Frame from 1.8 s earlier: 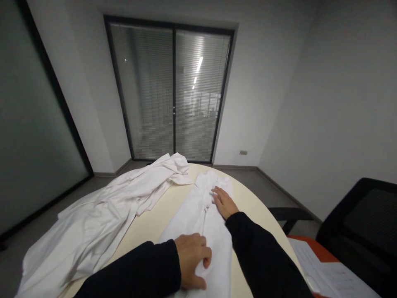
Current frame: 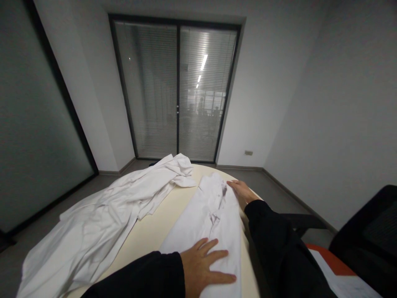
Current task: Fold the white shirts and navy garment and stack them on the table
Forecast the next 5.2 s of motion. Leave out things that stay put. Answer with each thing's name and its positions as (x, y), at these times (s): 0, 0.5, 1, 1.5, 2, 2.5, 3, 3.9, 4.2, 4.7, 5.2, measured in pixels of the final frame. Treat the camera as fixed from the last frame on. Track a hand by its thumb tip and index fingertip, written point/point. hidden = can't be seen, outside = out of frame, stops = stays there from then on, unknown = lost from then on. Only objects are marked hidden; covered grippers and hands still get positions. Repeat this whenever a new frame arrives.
white shirt: (208, 225) (208, 223) (210, 222) (214, 231) (201, 255) (192, 271) (194, 271) (208, 260) (208, 261) (209, 264) (211, 264)
left hand: outside/(234, 279) outside/(232, 266) outside/(226, 256) (214, 245)/(213, 230) (183, 194)/(190, 204) (179, 228)/(177, 234) (185, 228)/(187, 237) (187, 223)/(184, 242) (190, 224)/(184, 234) (192, 247)/(190, 236) (189, 231)/(179, 230)
right hand: (227, 182)/(226, 187) (226, 188)/(236, 183) (228, 186)/(229, 184) (225, 187)/(225, 184) (219, 226)/(216, 229) (213, 275)/(199, 274) (218, 276)/(191, 241) (223, 273)/(220, 219) (223, 256)/(218, 223) (222, 252)/(222, 216) (232, 249)/(229, 242)

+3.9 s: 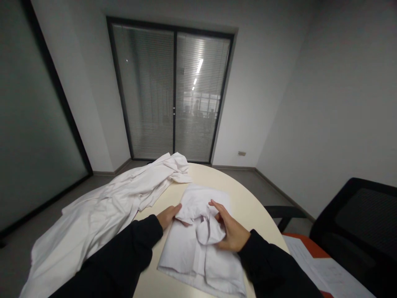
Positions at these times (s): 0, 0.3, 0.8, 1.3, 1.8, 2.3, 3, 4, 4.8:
white shirt: (202, 236) (202, 237) (203, 239) (204, 238) (206, 239) (205, 238) (203, 218) stops
left hand: (184, 208)/(182, 224) (187, 210)/(182, 218) (189, 227)/(187, 220) (186, 215)/(177, 215) (189, 242)/(186, 242) (179, 221)/(182, 210) (186, 215)/(187, 209) (184, 212)/(186, 199) (178, 207)/(183, 205)
right hand: (214, 246)/(212, 203) (214, 231)/(210, 206) (214, 228)/(214, 201) (221, 224)/(219, 220) (220, 230)/(228, 230) (224, 221)/(222, 210) unknown

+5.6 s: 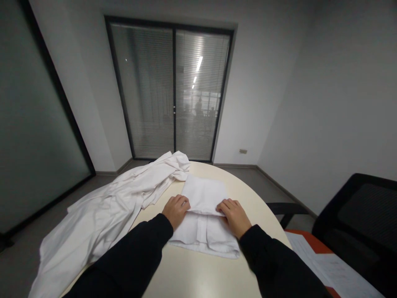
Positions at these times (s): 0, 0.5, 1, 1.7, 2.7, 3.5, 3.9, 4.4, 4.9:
left hand: (186, 208)/(188, 209) (190, 216)/(190, 214) (184, 207)/(180, 206) (183, 211)/(182, 212) (186, 216)/(190, 208) (191, 233)/(196, 219) (192, 227)/(195, 216) (191, 225)/(194, 216) (192, 225)/(194, 219)
right hand: (222, 214)/(218, 213) (236, 205)/(232, 199) (226, 204)/(228, 213) (225, 221)/(221, 214) (221, 218)/(221, 214) (231, 241)/(232, 231) (235, 241)/(231, 226) (235, 233)/(239, 230) (228, 228)/(229, 217)

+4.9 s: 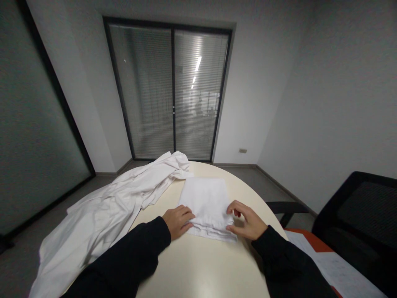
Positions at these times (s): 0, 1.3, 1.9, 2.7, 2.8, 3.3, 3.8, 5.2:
white shirt: (207, 207) (205, 207) (206, 211) (206, 218) (207, 217) (207, 219) (207, 220) (205, 232)
left hand: (192, 225)/(194, 219) (188, 232)/(190, 230) (197, 238)/(189, 236) (206, 242)/(215, 226) (208, 246)/(216, 229) (213, 279)/(220, 244) (213, 278)/(222, 249) (188, 209)/(189, 199)
right hand: (228, 227)/(229, 217) (230, 235)/(224, 231) (222, 246)/(223, 242) (225, 213)/(219, 212) (234, 198)/(229, 190) (229, 192)/(226, 186) unknown

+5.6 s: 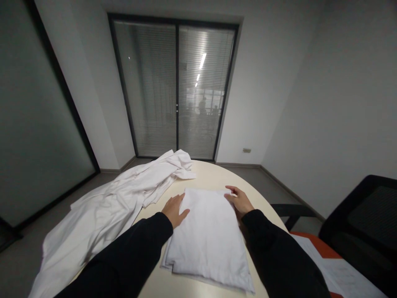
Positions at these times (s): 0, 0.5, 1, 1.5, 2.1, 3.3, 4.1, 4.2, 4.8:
white shirt: (207, 233) (207, 227) (201, 227) (201, 218) (203, 223) (199, 216) (202, 217) (202, 216) (197, 218)
left hand: (187, 209)/(185, 194) (190, 209)/(189, 194) (183, 207)/(185, 190) (183, 206)/(186, 192) (181, 207)/(183, 198) (177, 202)/(179, 196) (176, 202)/(179, 199) (175, 199)/(178, 196) (191, 222)/(190, 203)
right hand: (225, 194)/(226, 187) (229, 185)/(227, 178) (220, 214)/(214, 195) (219, 210)/(214, 195) (220, 208)/(216, 202) (193, 241)/(189, 226) (188, 235)/(187, 232) (187, 236)/(185, 233) (196, 220)/(200, 202)

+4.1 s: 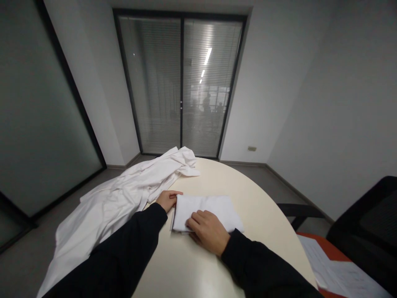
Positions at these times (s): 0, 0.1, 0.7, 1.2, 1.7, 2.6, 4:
white shirt: (206, 214) (206, 213) (201, 215) (202, 209) (223, 188) (240, 180) (241, 181)
white shirt: (126, 201) (126, 201) (126, 201) (126, 201) (126, 201) (126, 201) (148, 191)
left hand: (180, 198)/(183, 196) (179, 195)/(182, 192) (195, 219)/(194, 200) (196, 226)/(196, 200) (193, 216)/(193, 200) (191, 211)/(191, 198) (184, 199)/(193, 191)
right hand: (192, 231)/(191, 228) (191, 232)/(189, 229) (200, 216)/(204, 199) (202, 223)/(201, 204) (218, 195)/(223, 185) (231, 183)/(232, 180) (210, 192)/(210, 186)

